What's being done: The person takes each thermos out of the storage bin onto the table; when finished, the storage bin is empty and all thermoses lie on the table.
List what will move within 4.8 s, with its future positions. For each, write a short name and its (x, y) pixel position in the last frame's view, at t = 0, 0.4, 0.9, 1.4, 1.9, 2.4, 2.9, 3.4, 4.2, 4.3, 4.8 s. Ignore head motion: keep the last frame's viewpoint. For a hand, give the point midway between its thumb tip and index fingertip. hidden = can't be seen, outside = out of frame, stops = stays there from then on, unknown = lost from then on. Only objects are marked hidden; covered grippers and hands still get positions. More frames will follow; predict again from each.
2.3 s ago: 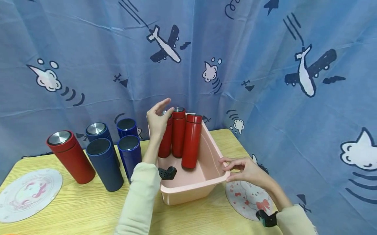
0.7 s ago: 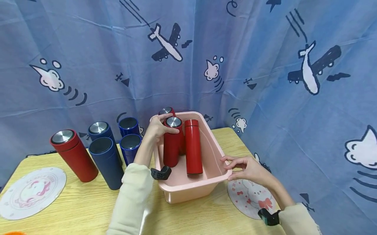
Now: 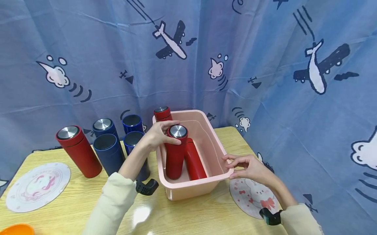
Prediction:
red thermos with steel lid: (176, 153) (174, 158) (175, 157) (175, 158) (176, 158) (175, 154) (171, 147) (160, 142) (126, 158) (124, 161) (109, 172)
left hand: (186, 132) (186, 140) (186, 139) (187, 142) (188, 140) (185, 132) (181, 118) (167, 108) (130, 125) (129, 128) (113, 146)

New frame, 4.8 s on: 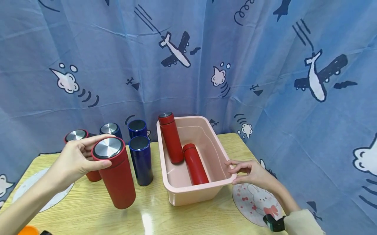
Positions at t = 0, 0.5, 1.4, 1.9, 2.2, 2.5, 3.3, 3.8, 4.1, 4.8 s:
red thermos with steel lid: (116, 174) (103, 181) (77, 176) (78, 174) (83, 174) (87, 173) (90, 171) stops
left hand: (120, 149) (107, 160) (77, 156) (79, 154) (85, 153) (90, 152) (90, 154) (87, 156) (86, 156) (69, 157)

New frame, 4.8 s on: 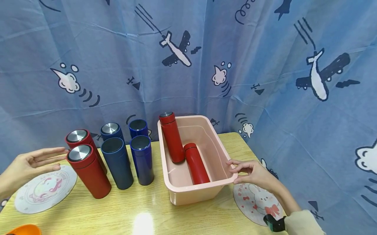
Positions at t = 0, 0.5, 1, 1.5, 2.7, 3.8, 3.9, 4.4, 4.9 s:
red thermos with steel lid: (172, 137) (172, 137) (172, 137) (172, 137) (172, 137) (176, 137) (177, 137) (183, 141) (183, 143)
left hand: (71, 157) (56, 158) (92, 155) (160, 140) (193, 106) (175, 115) (177, 115) (193, 124) (194, 129)

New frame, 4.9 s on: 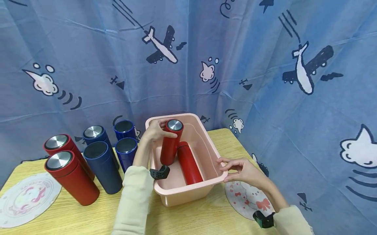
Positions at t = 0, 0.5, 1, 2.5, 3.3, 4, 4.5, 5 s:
red thermos with steel lid: (171, 143) (170, 144) (169, 144) (157, 143) (131, 153) (111, 168) (115, 178) (117, 188)
left hand: (182, 127) (180, 126) (178, 125) (165, 112) (139, 110) (120, 135) (123, 152) (127, 166)

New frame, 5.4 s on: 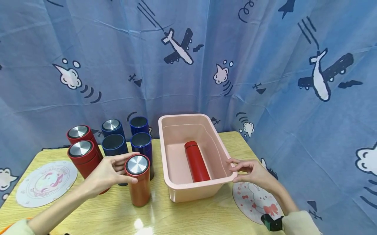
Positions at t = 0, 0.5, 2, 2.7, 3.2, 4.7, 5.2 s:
red thermos with steel lid: (139, 181) (143, 180) (144, 179) (148, 176) stops
left hand: (146, 165) (149, 164) (143, 163) (156, 149) (229, 121) unknown

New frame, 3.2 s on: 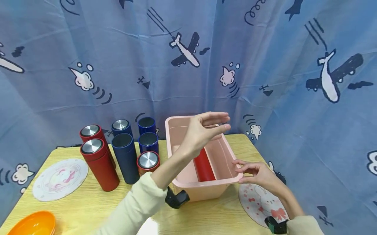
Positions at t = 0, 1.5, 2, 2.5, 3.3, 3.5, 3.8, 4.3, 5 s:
red thermos with steel lid: (204, 166) (204, 166) (208, 164) (208, 164) (211, 163) (211, 164) (211, 163) (211, 162) (213, 158)

